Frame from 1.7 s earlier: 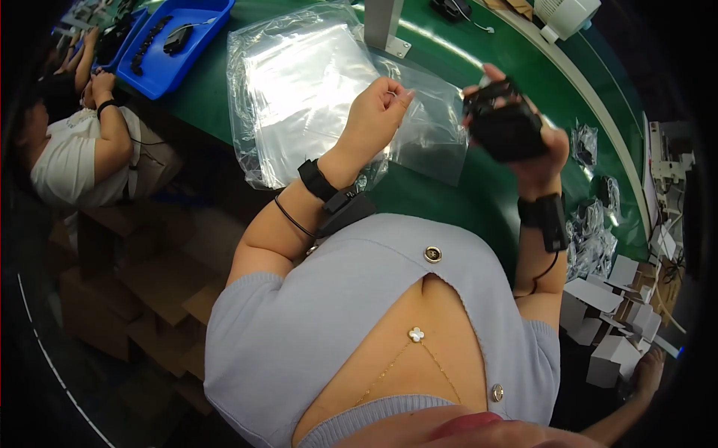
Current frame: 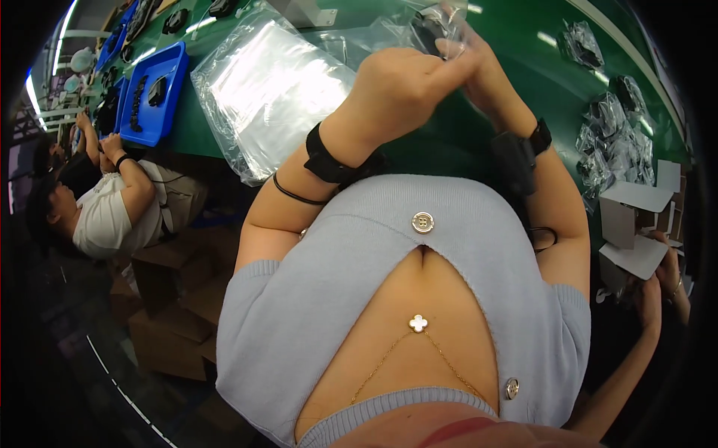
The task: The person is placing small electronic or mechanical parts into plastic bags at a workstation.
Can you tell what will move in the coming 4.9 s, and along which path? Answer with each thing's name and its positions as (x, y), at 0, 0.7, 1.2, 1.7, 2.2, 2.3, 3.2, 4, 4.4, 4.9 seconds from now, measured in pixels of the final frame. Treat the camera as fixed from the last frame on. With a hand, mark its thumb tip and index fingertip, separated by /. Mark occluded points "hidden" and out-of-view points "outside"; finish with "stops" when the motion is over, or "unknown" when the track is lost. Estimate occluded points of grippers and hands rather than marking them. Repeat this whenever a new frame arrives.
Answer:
black device with bracket and cable: (434, 31) (433, 57) (476, 56) (469, 56) (465, 52) (465, 52) (471, 81) (527, 16) (536, 21) (548, 28)
clear plastic bag: (424, 31) (477, 83) (502, 77) (487, 68) (494, 74) (493, 79) (485, 75) (528, 19) (537, 24) (549, 30)
left hand: (444, 66)/(474, 53) (504, 161)/(531, 152) (434, 65)/(426, 67) (415, 84)/(406, 91) (420, 81)/(423, 59) (418, 79)/(422, 57) (450, 72)/(442, 45) (455, 65)/(451, 54) (447, 66)/(447, 61) (451, 71)/(450, 68)
right hand: (428, 59)/(431, 17) (446, 85)/(445, 35) (473, 82)/(501, 29) (479, 84)/(504, 37) (555, 117)/(552, 102) (587, 129)/(590, 113) (529, 51)/(537, 54) (539, 5)/(543, 10) outside outside

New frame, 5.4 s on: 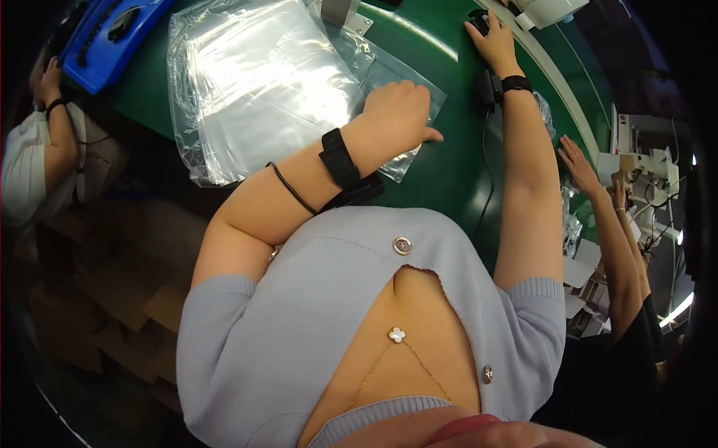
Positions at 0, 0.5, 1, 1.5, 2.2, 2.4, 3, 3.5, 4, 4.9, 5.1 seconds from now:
black device with bracket and cable: (482, 24) (507, 139) (439, 139) (449, 146) (471, 126) (449, 135) (466, 107) (460, 110) (460, 135) (450, 143) (460, 132)
clear plastic bag: (398, 95) (397, 99) (424, 76) (447, 103) (483, 140) (477, 169) (478, 138) (475, 144) (486, 162) (459, 145) (466, 133)
left hand: (428, 120)/(417, 107) (425, 114)/(416, 113) (430, 80)/(429, 86) (462, 110)/(459, 116) (487, 174)/(494, 173) (472, 223)/(486, 224) (423, 108)/(415, 92) (409, 100)/(403, 91) (424, 143)/(436, 131) (440, 143)/(434, 112) (455, 138)/(450, 115)
right hand: (467, 23)/(490, 8) (531, 123)/(490, 94) (423, 152)/(431, 103) (430, 150)/(441, 109) (451, 137)/(477, 105) (432, 136)/(475, 109) (460, 125)/(491, 104) (487, 185)/(489, 160) (510, 202)/(518, 196) (500, 130)/(505, 134) (492, 119)/(495, 118)

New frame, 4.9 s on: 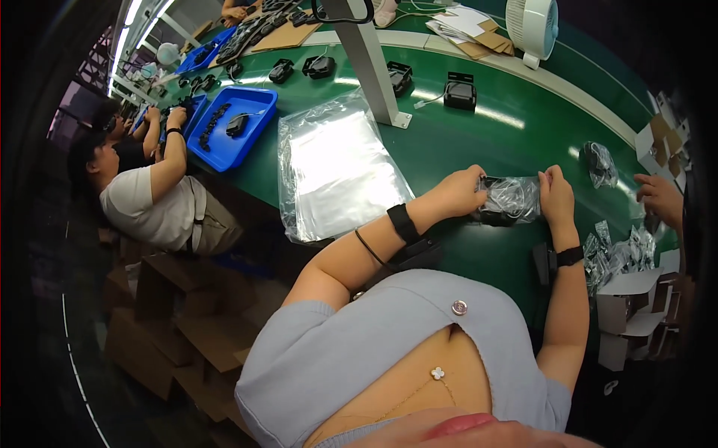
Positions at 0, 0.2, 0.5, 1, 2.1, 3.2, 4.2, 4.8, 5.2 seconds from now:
black device with bracket and cable: (505, 200) (509, 187) (482, 144) (537, 120) (571, 143) stops
black device with bracket and cable: (459, 92) (459, 92) (459, 92) (459, 92) (462, 87) (524, 190) (526, 190) (528, 192) (522, 197)
clear plastic bag: (510, 198) (511, 185) (481, 143) (537, 119) (572, 144) stops
clear plastic bag: hidden hidden hidden hidden hidden (353, 172) (384, 190) (414, 199) (414, 201)
left hand: (487, 198)/(480, 174) (495, 188)/(491, 172) (471, 159)/(459, 144) (482, 171)/(479, 160) (486, 173)/(485, 171) (395, 198)/(384, 195) (396, 201)/(394, 203) (452, 209)/(443, 207) (449, 206)/(442, 204)
right hand: (542, 173)/(549, 175) (530, 165)/(534, 164) (485, 164)/(482, 155) (545, 112)/(551, 109) (470, 98)/(487, 83) (545, 166)/(521, 158) (545, 167)/(520, 161) (548, 168)/(518, 158) (540, 173)/(506, 162)

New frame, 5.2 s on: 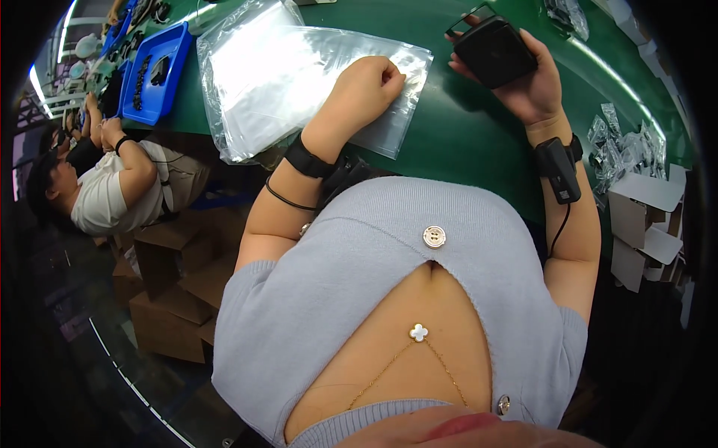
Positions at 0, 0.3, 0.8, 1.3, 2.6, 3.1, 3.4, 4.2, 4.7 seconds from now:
black device with bracket and cable: (494, 50) (479, 56) (477, 56) (452, 63) (431, 36) (458, 45) (436, 31) (456, 44) (463, 25)
clear plastic bag: (357, 84) (357, 83) (361, 81) (365, 77) (406, 34) (453, 40) (449, 36) (490, 75) (492, 56)
left hand: (404, 81)/(394, 81) (405, 79)/(396, 76) (410, 82)/(402, 79) (369, 44)/(373, 45) (471, 69)/(476, 62) (461, 81)/(468, 63) (497, 85)/(507, 74) (407, 30)/(394, 13) (410, 54)/(399, 47)
right hand: (520, 32)/(469, 19) (505, 34)/(457, 26) (506, 33)/(454, 20) (475, 44)/(432, 38) (455, 55)/(428, 40) (494, 48)/(459, 28) (443, 62)/(445, 16) (455, 67)/(477, 23) (557, 71)/(545, 49)

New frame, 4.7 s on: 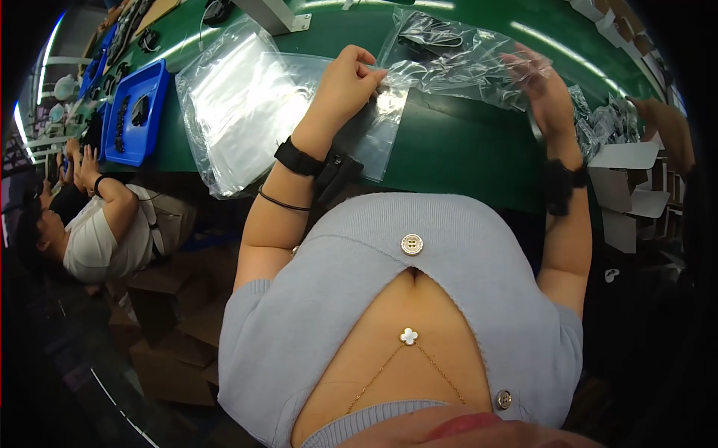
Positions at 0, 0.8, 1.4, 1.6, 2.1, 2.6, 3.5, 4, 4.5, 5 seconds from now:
black device with bracket and cable: (429, 36) (434, 85) (447, 72) (418, 42) (510, 9) (544, 21) stops
black device with bracket and cable: hidden hidden outside outside outside outside outside outside (515, 28) (441, 71)
clear plastic bag: (460, 60) (469, 78) (457, 65) (422, 34) (510, 8) (544, 22) stops
clear plastic bag: (365, 121) (365, 121) (365, 121) (365, 121) (365, 121) (365, 121) (365, 121) (365, 121) (357, 96) (356, 98)
left hand: (383, 71)/(371, 66) (415, 76)/(403, 58) (424, 77)/(421, 60) (400, 62)/(383, 44) (392, 95)/(389, 57) (399, 132)/(396, 86) unknown
right hand: (521, 64)/(506, 46) (547, 101)/(544, 93) (490, 52)/(497, 46) (409, 88)/(414, 48) (514, 8)/(514, 18) outside outside outside (537, 19)/(502, 3) (477, 55)/(417, 42)

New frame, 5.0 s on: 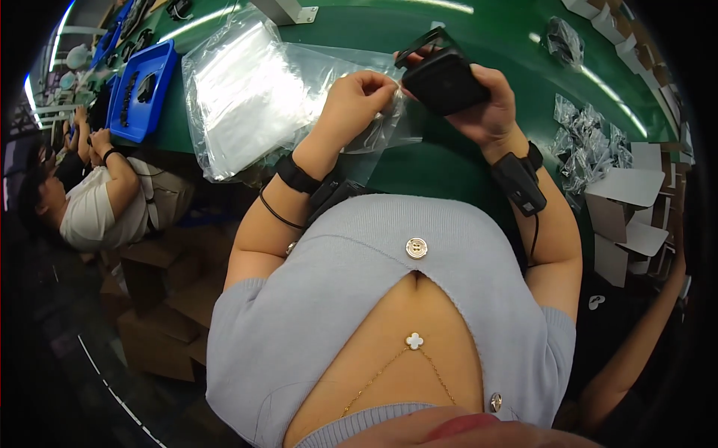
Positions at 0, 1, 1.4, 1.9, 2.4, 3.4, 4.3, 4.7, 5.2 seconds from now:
black device with bracket and cable: (442, 76) (428, 59) (406, 62) (416, 71) (428, 61) (411, 54) (430, 61) (436, 64) (432, 59)
clear plastic bag: (353, 95) (399, 57) (375, 66) (423, 75) (457, 85) (437, 69) (446, 79) (440, 55) (415, 55)
left hand: (391, 88)/(390, 92) (411, 91)/(421, 90) (448, 106)/(462, 105) (482, 141)/(495, 141) (384, 62)/(373, 54) (363, 77)/(344, 72) (422, 70)/(420, 63) (396, 40)/(382, 33) (392, 58)/(408, 40)
right hand: (478, 64)/(420, 45) (460, 57)/(425, 35) (421, 93)/(417, 64) (411, 87)/(404, 48) (423, 75)/(432, 36) (504, 104)/(499, 81) (475, 89)/(475, 53) (478, 41)/(479, 27) (469, 67)/(468, 62)

